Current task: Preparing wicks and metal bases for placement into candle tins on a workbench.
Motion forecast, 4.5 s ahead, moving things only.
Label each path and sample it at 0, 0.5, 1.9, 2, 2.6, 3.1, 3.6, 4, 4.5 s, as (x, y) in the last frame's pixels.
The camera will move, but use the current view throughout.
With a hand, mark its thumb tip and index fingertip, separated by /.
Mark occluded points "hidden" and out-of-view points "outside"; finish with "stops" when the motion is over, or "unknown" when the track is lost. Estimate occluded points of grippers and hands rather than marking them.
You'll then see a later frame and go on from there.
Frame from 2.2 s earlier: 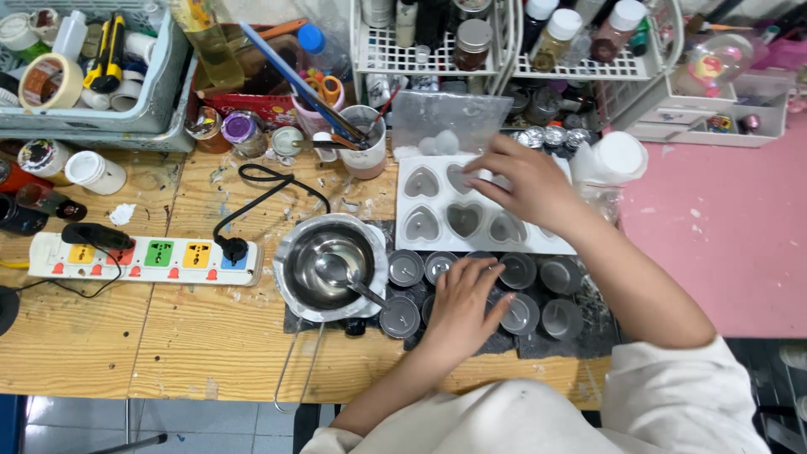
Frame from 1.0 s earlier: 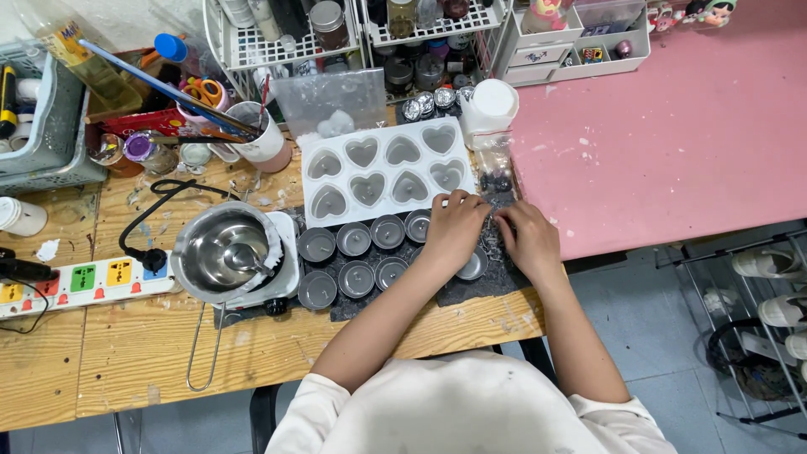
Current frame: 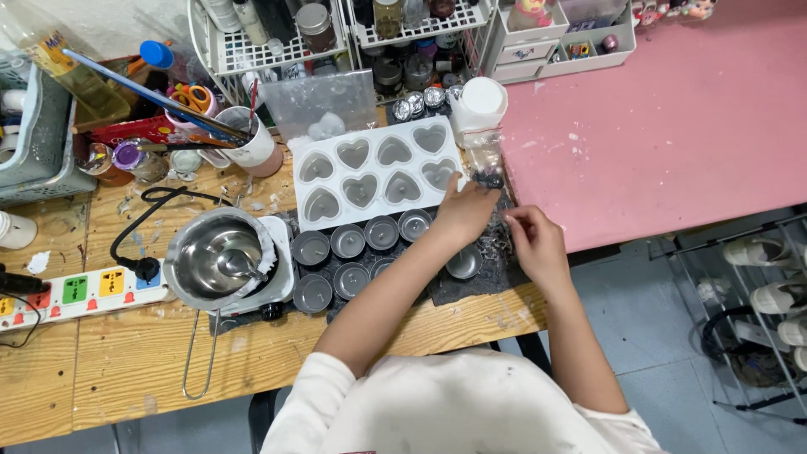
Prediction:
short wick with metal base: (503, 214) (486, 240) (443, 263) (439, 261) (422, 244) (385, 188) (346, 159) stops
left hand: (483, 210)/(490, 199) (478, 252)/(473, 237) (441, 261)/(403, 272) (436, 255)/(406, 266) (413, 252)/(382, 258) (374, 233)/(385, 247) (397, 244)/(403, 271) stops
right hand: (508, 220)/(510, 216) (500, 242)/(498, 238) (450, 269)/(454, 263) (446, 266)/(451, 261) (430, 252)/(430, 242) (399, 194)/(395, 183) (355, 160)/(354, 156) stops

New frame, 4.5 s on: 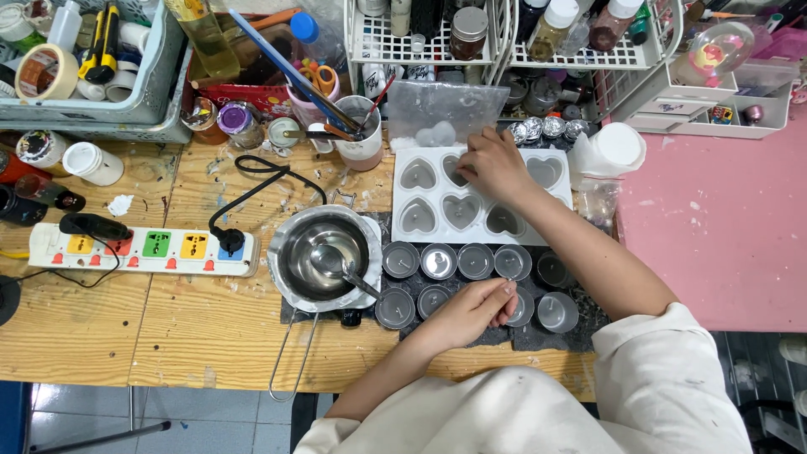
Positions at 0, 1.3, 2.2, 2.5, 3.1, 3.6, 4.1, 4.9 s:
short wick with metal base: hidden (517, 286) (534, 296) (537, 294) (504, 175) stops
left hand: (511, 284)/(506, 315) (509, 285)/(508, 300) (528, 305)/(530, 292) (531, 304)/(535, 290) (510, 282)/(501, 255) (513, 285)/(504, 257) stops
right hand: (464, 175)/(463, 168) (533, 296)/(526, 280) (541, 308)/(546, 296) (549, 308)/(548, 296) (506, 181)/(509, 175) (503, 183)/(506, 177) (509, 181)/(508, 176) (513, 180)/(513, 173)

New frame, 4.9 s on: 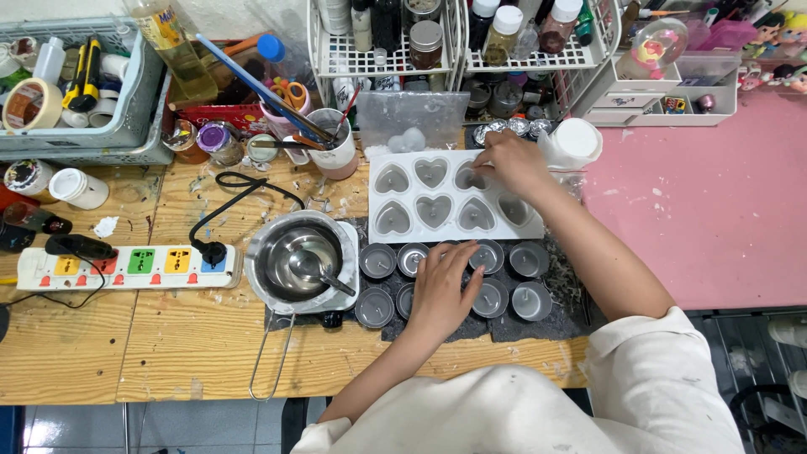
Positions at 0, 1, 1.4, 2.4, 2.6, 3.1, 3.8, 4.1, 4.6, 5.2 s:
short wick with metal base: hidden hidden hidden (593, 255) (590, 257) (582, 278) (541, 261) (549, 222) (506, 165) (505, 164)
left hand: (481, 273)/(475, 247) (554, 258)/(580, 231) (557, 251)/(563, 243) (550, 243)/(552, 251) (551, 255)/(565, 249) (567, 287)/(574, 274) (530, 272)/(532, 246) (522, 274)/(516, 236) (514, 278)/(511, 250) (515, 293)/(512, 252)
right hand: (480, 174)/(479, 167) (564, 277)/(568, 265) (567, 271)/(570, 266) (590, 255)/(593, 254) (592, 259)/(592, 258) (583, 276)/(584, 276) (552, 265)/(549, 256) (550, 231)/(550, 222) (510, 167)/(512, 164) (509, 166)/(509, 163)

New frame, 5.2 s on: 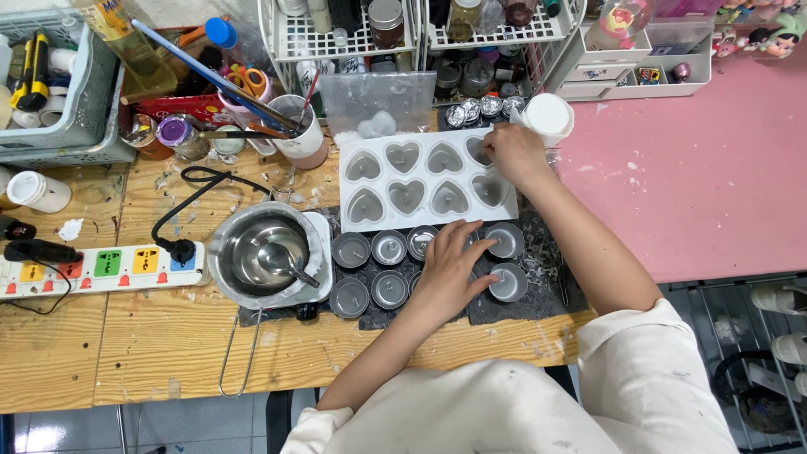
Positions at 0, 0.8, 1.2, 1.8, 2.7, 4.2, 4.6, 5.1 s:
small clear plastic bag of dark and pale pieces: (540, 183) (540, 183) (540, 183) (535, 179) (507, 300) (465, 320) (472, 300) (470, 291)
left hand: (494, 282)/(491, 242) (497, 284)/(491, 242) (500, 282)/(493, 244) (522, 265)/(521, 246) (491, 295)/(497, 286) (459, 328)/(439, 313) (437, 292)/(443, 272) (445, 299)/(445, 274)
right hand: (488, 153)/(488, 150) (498, 145)/(498, 146) (513, 139)/(524, 135) (529, 195)/(550, 186) (504, 316)/(519, 300) (478, 326)/(489, 332) (520, 315)/(504, 311) (515, 308)/(509, 295)

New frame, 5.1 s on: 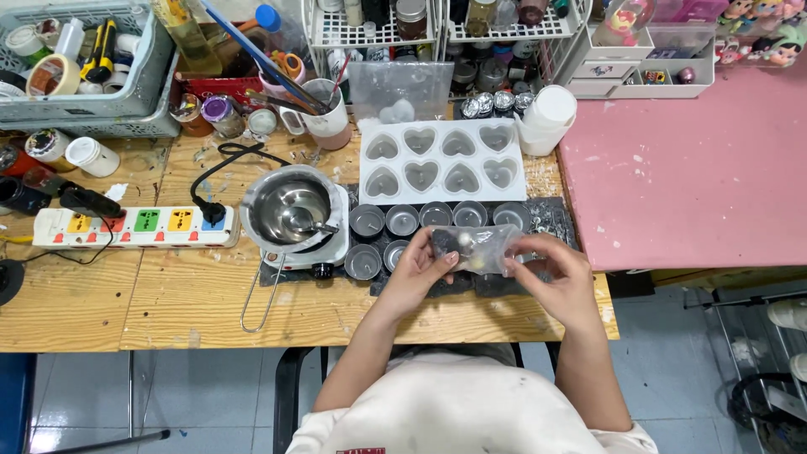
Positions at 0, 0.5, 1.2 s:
small clear plastic bag of dark and pale pieces: (474, 248) (465, 256) (460, 266)
left hand: (451, 256)/(452, 235) (446, 248)/(451, 239) (453, 261)/(451, 252)
right hand: (514, 260)/(510, 247) (506, 262)/(493, 259) (482, 272)/(475, 253)

